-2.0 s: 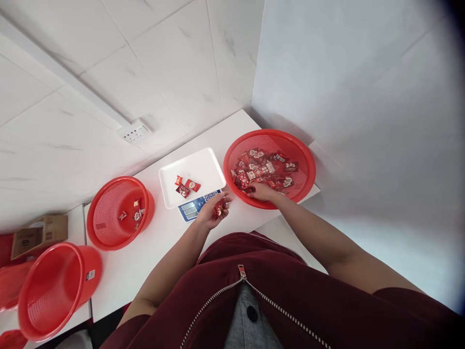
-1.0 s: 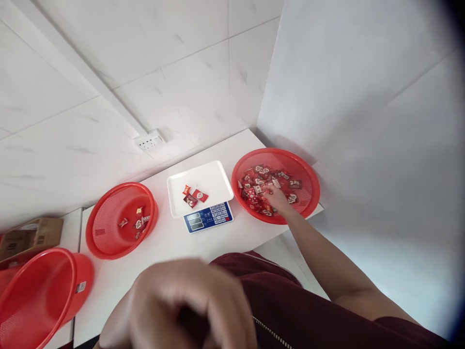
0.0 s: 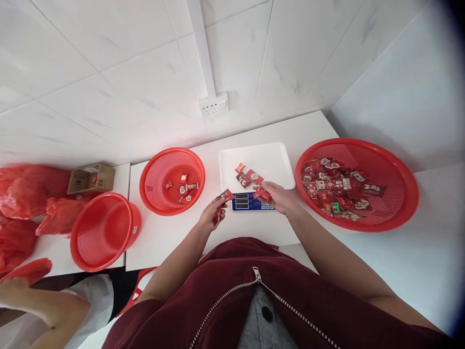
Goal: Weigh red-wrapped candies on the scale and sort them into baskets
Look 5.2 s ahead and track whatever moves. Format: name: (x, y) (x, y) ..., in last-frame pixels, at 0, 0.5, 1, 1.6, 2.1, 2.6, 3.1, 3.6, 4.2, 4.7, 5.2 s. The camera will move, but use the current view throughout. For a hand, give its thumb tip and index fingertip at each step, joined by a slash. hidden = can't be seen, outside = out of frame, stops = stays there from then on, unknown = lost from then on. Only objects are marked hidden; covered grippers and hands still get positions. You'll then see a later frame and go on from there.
small red plastic basket: (172, 181) (172, 181) (172, 181) (172, 181) (172, 181) (172, 181) (172, 181) (172, 181) (172, 181) (168, 183) (152, 176)
red candy with gold label: (219, 216) (217, 219) (230, 220) (221, 219) (244, 209) (238, 195) (233, 182) (239, 184) (232, 183) (236, 185) (236, 185)
dark red wrapped candy: (226, 197) (225, 200) (244, 201) (253, 183) (253, 183) (253, 183) hidden hidden hidden hidden hidden
red wrapped candy: (262, 194) (247, 175) (243, 172) (243, 172) (243, 172) hidden hidden hidden hidden hidden hidden
left hand: (226, 197)/(224, 199) (225, 200)/(223, 202) (239, 206)/(238, 205) (224, 209)/(223, 203) (240, 205)/(234, 200) unknown
right hand: (259, 182)/(259, 186) (250, 174)/(250, 167) (245, 202)/(244, 200) (253, 199)/(251, 192) (251, 207)/(247, 205) (269, 216)/(265, 212) (276, 219)/(272, 215) (274, 219)/(271, 215) (268, 224)/(265, 219) (260, 228)/(257, 223) (255, 228)/(253, 224)

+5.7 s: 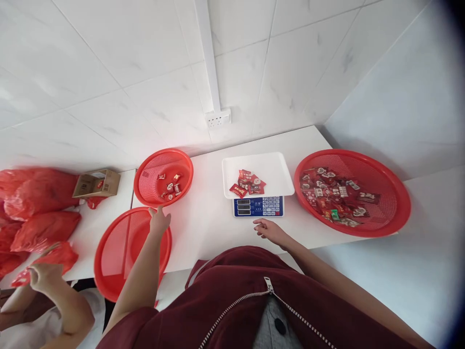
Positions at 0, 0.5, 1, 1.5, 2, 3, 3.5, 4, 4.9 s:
small red plastic basket: (163, 177) (161, 178) (132, 193) (131, 197) (99, 231) stops
small red plastic basket: (133, 254) (162, 256) (175, 236) (188, 210) (190, 200) stops
red candy with gold label: (238, 191) (238, 191) (238, 191) (238, 191) (238, 191) (240, 192) (243, 194) (251, 199) (207, 197)
left hand: (168, 215)/(161, 208) (169, 213)/(163, 202) (155, 207)/(143, 204) (158, 202)/(143, 198) (193, 199)/(181, 187) (232, 187)/(231, 187) (246, 200)/(242, 193) (249, 197)/(250, 200) (210, 197)/(214, 197)
right hand: (256, 228)/(253, 225) (259, 227)/(255, 223) (268, 227)/(264, 223) (266, 227)/(263, 224) (264, 227)/(259, 224) (266, 221)/(261, 217) (260, 223)/(255, 220) (253, 204)/(247, 205) (258, 192)/(256, 185)

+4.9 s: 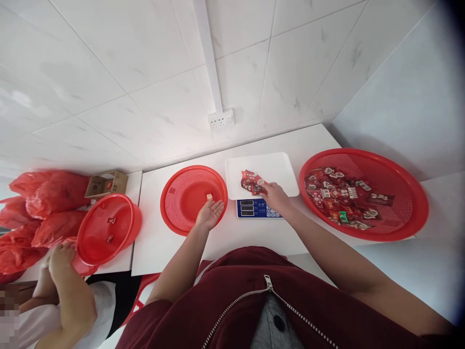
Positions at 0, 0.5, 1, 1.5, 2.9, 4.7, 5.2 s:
small red plastic basket: (193, 200) (193, 200) (193, 200) (193, 200) (193, 200) (182, 175) (187, 175)
red candy with gold label: (209, 198) (201, 169) stops
dark red wrapped candy: (258, 189) (258, 187) (224, 198) (203, 175) stops
dark red candy with white label: (246, 184) (246, 184) (246, 184) (246, 184) (230, 197) (182, 186) (182, 186)
left hand: (213, 198)/(216, 198) (245, 198)/(246, 199) (223, 192)/(222, 190) (229, 197)/(230, 196) (225, 191)/(227, 193) (193, 199)/(192, 194) (229, 199)/(223, 189)
right hand: (261, 193)/(259, 186) (262, 190)/(260, 190) (249, 188)/(250, 177) (257, 181)/(255, 174) (241, 193)/(239, 188) (323, 194)/(326, 186) (316, 204)/(327, 189)

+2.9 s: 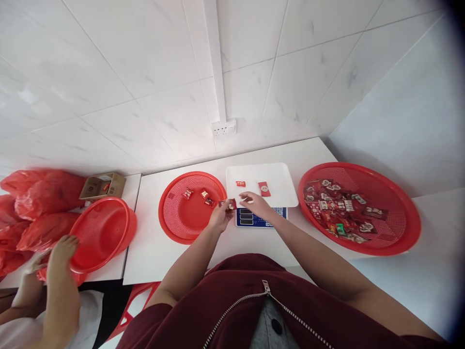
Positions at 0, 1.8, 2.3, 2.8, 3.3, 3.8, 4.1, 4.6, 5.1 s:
small red plastic basket: (193, 207) (182, 180) stops
dark red candy with white label: (230, 205) (182, 191) (182, 191) (182, 191) (182, 191) (182, 191) hidden hidden hidden
green wrapped candy: (341, 229) hidden hidden hidden hidden hidden hidden (288, 209) (261, 207)
red candy packet: hidden hidden hidden hidden hidden hidden hidden (301, 201) (280, 193)
small orange candy: hidden hidden hidden hidden hidden hidden hidden (288, 220) (260, 213)
left hand: (227, 199)/(229, 201) (193, 204)/(192, 199) (229, 207)/(224, 197) (269, 216)/(267, 207) (280, 229)/(278, 220) (322, 227)/(314, 214) (339, 219)/(319, 203) (287, 207)/(282, 202) (258, 203)/(256, 199)
right hand: (242, 201)/(240, 196) (322, 206)/(325, 197) (315, 215)/(325, 200) unknown

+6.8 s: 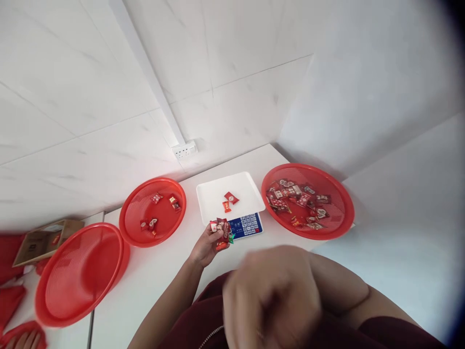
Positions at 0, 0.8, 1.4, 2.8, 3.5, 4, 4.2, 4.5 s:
green wrapped candy: (230, 238) (223, 235) (223, 238) (211, 235) (214, 215) (220, 215) stops
red packet with white label: hidden (216, 224) (226, 221) (214, 196) stops
dark red wrapped candy: (218, 227) (237, 214) (237, 208) stops
small orange candy: (222, 246) (219, 239) (220, 244) (216, 241) (238, 234) (252, 207) (242, 207) (242, 207)
left hand: (224, 230)/(222, 224) (212, 222)/(215, 224) (219, 226)/(221, 228) (210, 220)/(212, 225) (221, 215)/(215, 208) (224, 211)/(215, 193) stops
right hand: (245, 323)/(222, 315) (238, 210)/(240, 211) (229, 219)/(229, 217) (212, 247)/(212, 230) (234, 238)/(234, 234) (248, 206)/(248, 205) (241, 205)/(242, 204) (240, 205)/(241, 205)

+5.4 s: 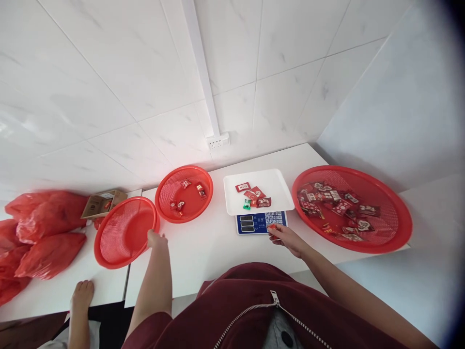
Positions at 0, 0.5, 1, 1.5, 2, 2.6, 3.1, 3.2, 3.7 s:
small red plastic basket: hidden hidden (153, 266) (162, 277) (182, 249) (194, 210) stops
small red plastic basket: (184, 194) (184, 194) (184, 194) (172, 196) (133, 217) (130, 223) stops
dark red wrapped candy: (264, 202) (264, 202) (264, 202) (264, 202) (264, 202) (264, 202) (257, 207) (252, 208) (207, 201)
small orange candy: (272, 228) (276, 234) (274, 233) (276, 234) (277, 236) (279, 205) hidden hidden hidden
right hand: (266, 229)/(268, 229) (269, 234)/(270, 236) (267, 233)/(269, 235) (270, 234)/(272, 236) (269, 237)/(272, 239) (268, 205)/(274, 208) (262, 206)/(264, 209) (256, 211)/(259, 214) (260, 194)/(262, 193)

